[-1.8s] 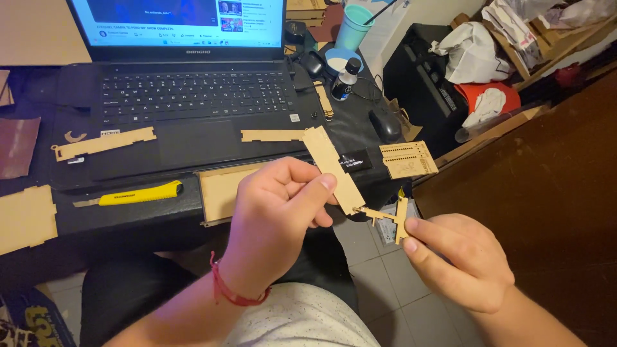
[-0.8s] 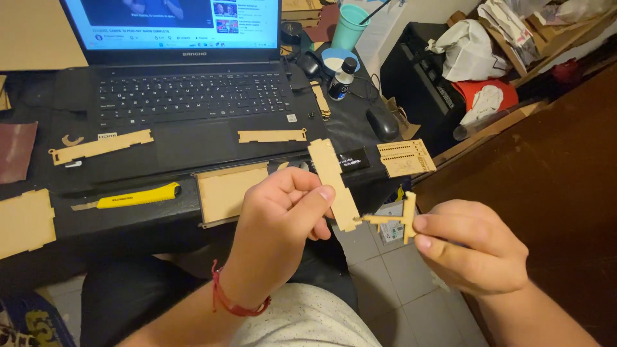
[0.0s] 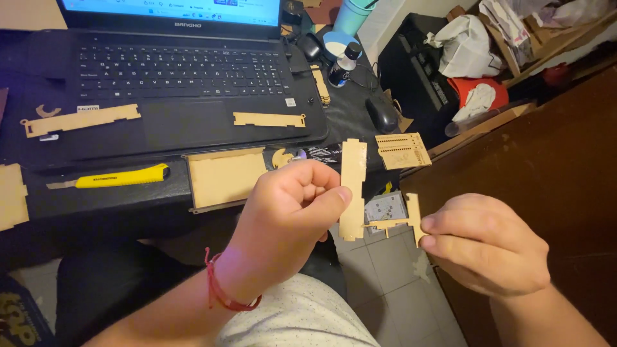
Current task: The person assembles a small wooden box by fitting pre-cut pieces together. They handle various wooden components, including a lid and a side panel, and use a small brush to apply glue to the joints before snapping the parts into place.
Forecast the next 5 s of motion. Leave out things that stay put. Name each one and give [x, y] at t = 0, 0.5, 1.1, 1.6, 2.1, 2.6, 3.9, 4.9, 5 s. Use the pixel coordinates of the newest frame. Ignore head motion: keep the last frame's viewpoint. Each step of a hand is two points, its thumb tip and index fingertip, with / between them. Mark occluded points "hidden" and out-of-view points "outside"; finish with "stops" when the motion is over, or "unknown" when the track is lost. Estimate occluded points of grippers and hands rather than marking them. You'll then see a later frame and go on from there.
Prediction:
short wooden side panel: [353, 189] [363, 193] [358, 190] [368, 202] [365, 205] [373, 216] [386, 224] stops
T-shaped wooden glue applicator: [403, 222] [403, 221] [412, 236] [410, 211] [407, 220] [415, 222] [420, 241] [438, 206] [443, 202]
left hand: [342, 193]/[337, 210] [351, 202]/[345, 220] [349, 195]/[343, 209] [355, 206]/[349, 222] [354, 209]/[350, 227] [363, 215]/[363, 230] [380, 220]/[379, 239] [369, 227]/[361, 244] [367, 227]/[358, 246]
right hand: [424, 244]/[425, 239] [424, 225]/[430, 223] [432, 252]/[439, 246] [437, 219]/[442, 224] [435, 232]/[436, 230] [433, 221]/[441, 221] [440, 248]/[444, 240] [474, 201]/[466, 201] [481, 197]/[469, 199]

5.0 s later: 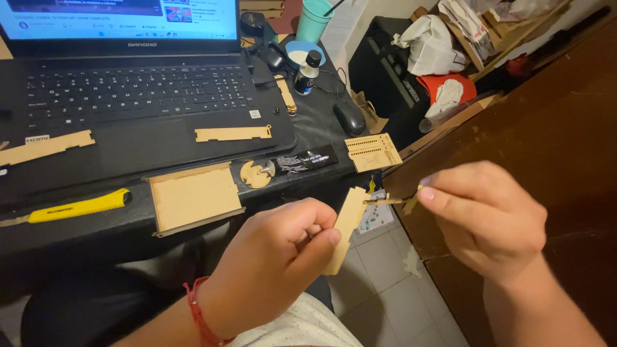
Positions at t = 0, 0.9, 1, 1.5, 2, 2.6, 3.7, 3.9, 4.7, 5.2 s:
short wooden side panel: [345, 229] [337, 245] [339, 246] [337, 252] [336, 257] [333, 254] [323, 255] [215, 231] [159, 211] [213, 201]
T-shaped wooden glue applicator: [400, 201] [394, 207] [393, 204] [388, 205] [394, 208] [384, 207] [395, 132] [435, 109] [291, 156] [294, 156]
left hand: [329, 234]/[322, 253] [324, 243]/[314, 263] [323, 244]/[312, 264] [320, 247]/[313, 270] [317, 256]/[310, 277] [317, 253]/[310, 273] [314, 250]/[306, 275] [203, 226]/[209, 241] [146, 217]/[147, 217] [182, 196]/[183, 213]
right hand: [434, 194]/[423, 196] [429, 195]/[395, 187] [426, 189]/[393, 185] [425, 190]/[392, 194] [428, 195]/[397, 194] [431, 207]/[400, 207] [415, 134]/[405, 136] [451, 111]/[444, 107] [301, 150]/[296, 142] [305, 159]/[299, 159]

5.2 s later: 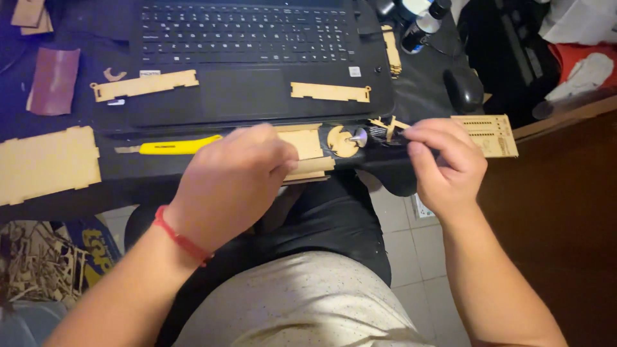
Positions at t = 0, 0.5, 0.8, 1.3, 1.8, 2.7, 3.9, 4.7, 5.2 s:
short wooden side panel: [307, 168] [341, 182] [344, 153] [346, 157] [338, 165] [325, 171] [323, 169] [316, 166] [325, 173]
open wooden box: [301, 147] [301, 147] [301, 147] [301, 147] [265, 172] [250, 181] [256, 180] [248, 182] [261, 245]
left hand: [277, 157]/[275, 175] [327, 154]/[320, 170] [324, 155]/[303, 157] [239, 176]/[251, 182] [259, 201]/[265, 192] [265, 211]/[265, 190] [263, 206]/[266, 184] [266, 210]/[266, 187] [281, 315]/[299, 290]
right hand: [415, 137]/[407, 136] [344, 174]/[362, 181] [357, 163]/[366, 171] [355, 161]/[355, 166] [347, 173]/[348, 178] [334, 176]/[332, 177] [325, 174]/[325, 169] [321, 176]/[326, 176] [332, 208]/[324, 166]

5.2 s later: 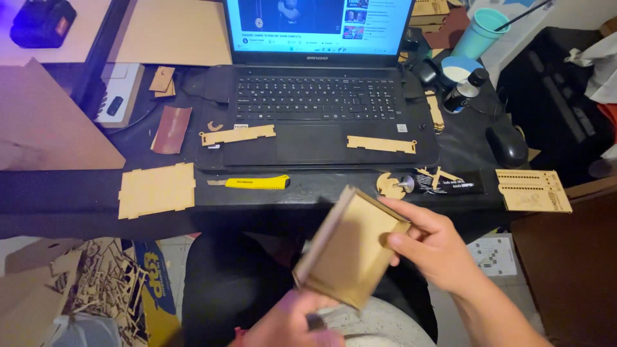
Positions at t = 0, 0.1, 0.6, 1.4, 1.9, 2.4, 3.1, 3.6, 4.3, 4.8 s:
short wooden side panel: [382, 207] [383, 222] hidden hidden hidden hidden [376, 181] [376, 182] [376, 181] hidden
open wooden box: [351, 248] [361, 270] [355, 330] outside [363, 289] [365, 202] [361, 176] [361, 174] [358, 171] [404, 196]
left hand: [342, 331]/[356, 313] [329, 332]/[344, 316] [351, 325]/[361, 273] outside/[339, 344] [317, 306]/[330, 285] [345, 208]/[348, 201] [341, 154]/[355, 151] [341, 156]/[354, 153] [326, 157]/[346, 157] [346, 201]/[394, 168]
right hand: [387, 240]/[379, 203] [397, 251]/[382, 218] [372, 283]/[358, 277] [381, 322]/[369, 304] [410, 299]/[425, 236] [377, 216]/[389, 195] [363, 196]/[393, 151] [401, 151]/[370, 150] [396, 150]/[369, 154] [456, 172]/[427, 181]

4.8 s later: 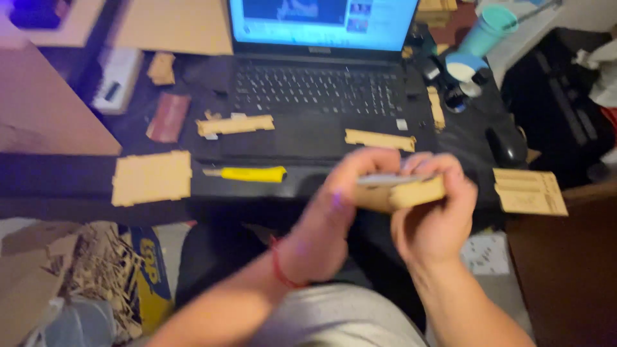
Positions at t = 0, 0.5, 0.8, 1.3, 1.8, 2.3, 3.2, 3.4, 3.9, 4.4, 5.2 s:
short wooden side panel: hidden hidden hidden [378, 246] [389, 238] [377, 220] [358, 190] stops
open wooden box: [397, 193] [446, 206] [423, 197] [330, 249] [350, 240] [327, 215] [336, 190] [324, 192] stops
engraved wooden scoreboard lid: [529, 192] [529, 192] [529, 192] [529, 192] [529, 192] [529, 192] [529, 192] [529, 192] [529, 192] [524, 193] [558, 208]
left hand: [334, 196]/[388, 164] [371, 225]/[383, 205] [367, 220]/[377, 200] [321, 282]/[314, 230] [181, 218]/[165, 183] [223, 233]/[227, 211] [304, 224]/[290, 220] [291, 231]/[282, 222] [239, 266]/[239, 270] [238, 265]/[244, 265] [234, 256]/[247, 259]
right hand: [451, 171]/[421, 179] [466, 163]/[450, 180] [436, 173]/[411, 176] [375, 247]/[374, 215] [388, 227]/[382, 203] [363, 202]/[364, 190] [506, 228]/[497, 237] [560, 218]/[583, 223] [544, 216]/[564, 207] [547, 217]/[558, 213] [578, 244]/[586, 238]

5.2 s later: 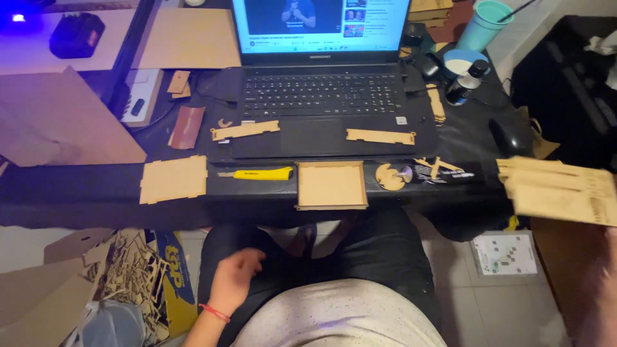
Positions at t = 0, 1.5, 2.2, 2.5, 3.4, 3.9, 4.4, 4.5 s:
open wooden box: [331, 185] [331, 185] [331, 185] [331, 185] [331, 185] [331, 185] [328, 206] [328, 206]
engraved wooden scoreboard lid: [563, 191] [442, 166] [439, 179] [435, 189] [409, 221] [344, 181] stops
left hand: [253, 252]/[265, 256] [421, 236]/[442, 193] [374, 211]/[390, 182] [379, 216]/[394, 164] [355, 247]/[363, 232] [306, 212]/[293, 199] [309, 212]/[298, 208] [307, 210]/[298, 208]
right hand: [594, 230]/[603, 223] [449, 237]/[435, 236] [458, 247]/[445, 252] [448, 256]/[437, 252] [445, 244]/[468, 204] [365, 167]/[364, 148] stops

